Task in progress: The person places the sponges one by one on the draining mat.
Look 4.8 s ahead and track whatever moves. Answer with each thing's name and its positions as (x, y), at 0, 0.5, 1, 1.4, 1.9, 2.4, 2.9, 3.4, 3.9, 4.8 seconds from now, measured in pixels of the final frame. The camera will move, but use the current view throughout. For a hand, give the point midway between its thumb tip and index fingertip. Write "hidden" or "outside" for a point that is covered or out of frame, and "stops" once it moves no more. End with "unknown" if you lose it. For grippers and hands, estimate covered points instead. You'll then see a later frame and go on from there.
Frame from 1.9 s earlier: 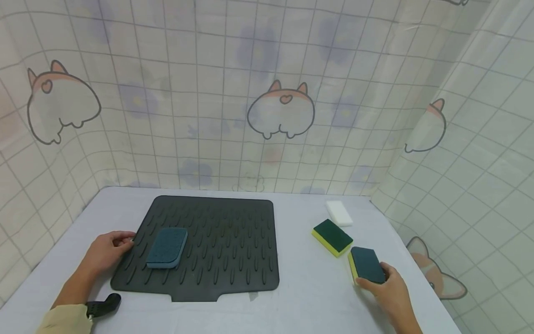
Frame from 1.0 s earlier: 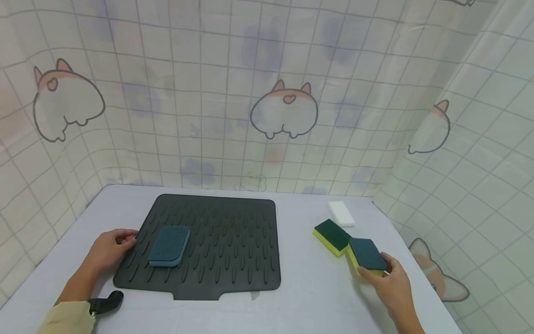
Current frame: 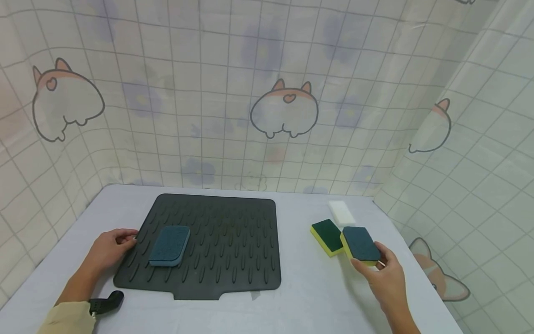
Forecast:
blue and yellow sponge: (360, 246) (340, 243) (323, 243) (317, 241) (308, 239) (297, 236) (283, 239) (270, 238) (257, 237) (232, 238)
right hand: (359, 247) (340, 244) (323, 244) (317, 242) (309, 240) (299, 236) (286, 238) (273, 237) (261, 237) (238, 238)

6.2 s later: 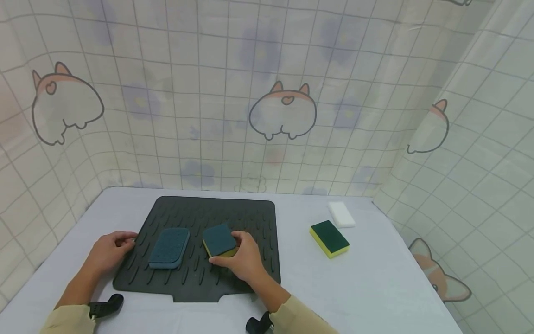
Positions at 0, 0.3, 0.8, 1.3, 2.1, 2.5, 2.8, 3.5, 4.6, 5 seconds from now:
blue and yellow sponge: (219, 241) (216, 247) (213, 248) (211, 247) stops
right hand: (224, 242) (223, 245) (222, 249) (220, 249) (217, 250) (219, 250) (227, 246) (245, 242) (292, 240) (312, 236)

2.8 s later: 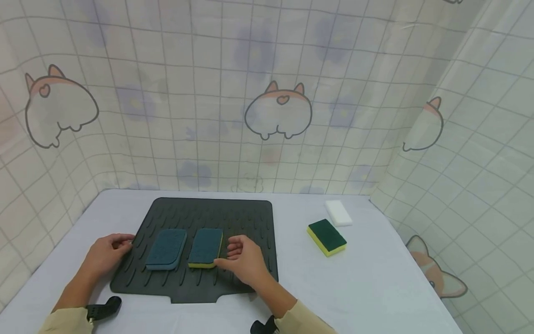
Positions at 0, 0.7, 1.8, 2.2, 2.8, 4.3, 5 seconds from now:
right hand: (224, 247) (242, 242) (289, 239) (309, 235) (330, 232) (328, 237) (327, 237)

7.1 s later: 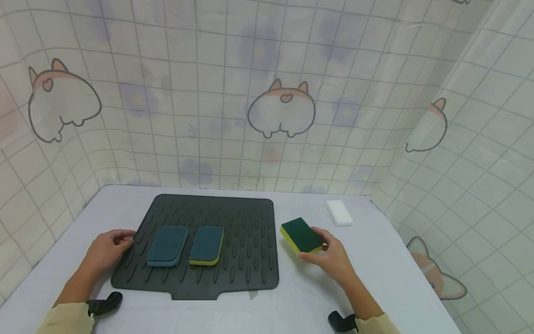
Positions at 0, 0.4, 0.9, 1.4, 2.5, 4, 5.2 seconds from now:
green and yellow sponge: (301, 237) (293, 237) (281, 237) (269, 239) (261, 241) (251, 247) (251, 247)
right hand: (302, 237) (294, 238) (283, 237) (272, 238) (264, 241) (259, 251) (271, 243)

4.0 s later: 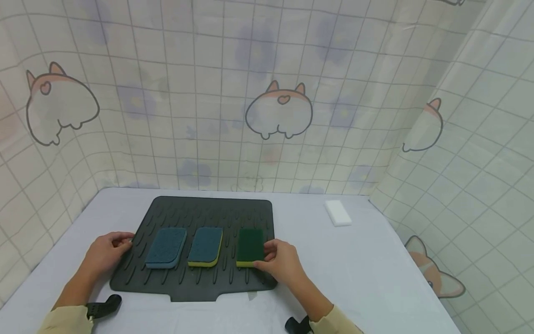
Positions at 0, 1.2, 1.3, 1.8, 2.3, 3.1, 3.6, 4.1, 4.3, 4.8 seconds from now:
right hand: (258, 252) (270, 243) (271, 241) (284, 230) (297, 221) (316, 211) (327, 208) (336, 207) stops

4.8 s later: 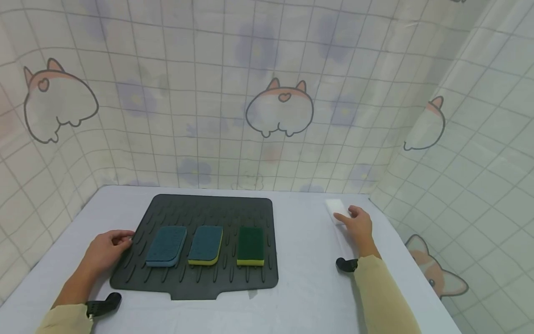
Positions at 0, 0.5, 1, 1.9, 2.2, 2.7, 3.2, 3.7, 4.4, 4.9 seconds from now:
white sponge: (337, 211) (338, 210) (337, 210) (338, 210) (338, 209) (336, 208) (335, 209) (331, 209) (322, 208) (310, 206)
right hand: (338, 209) (337, 211) (336, 212) (337, 213) (339, 212) (336, 212) (334, 211) (330, 210) (321, 210) (309, 208)

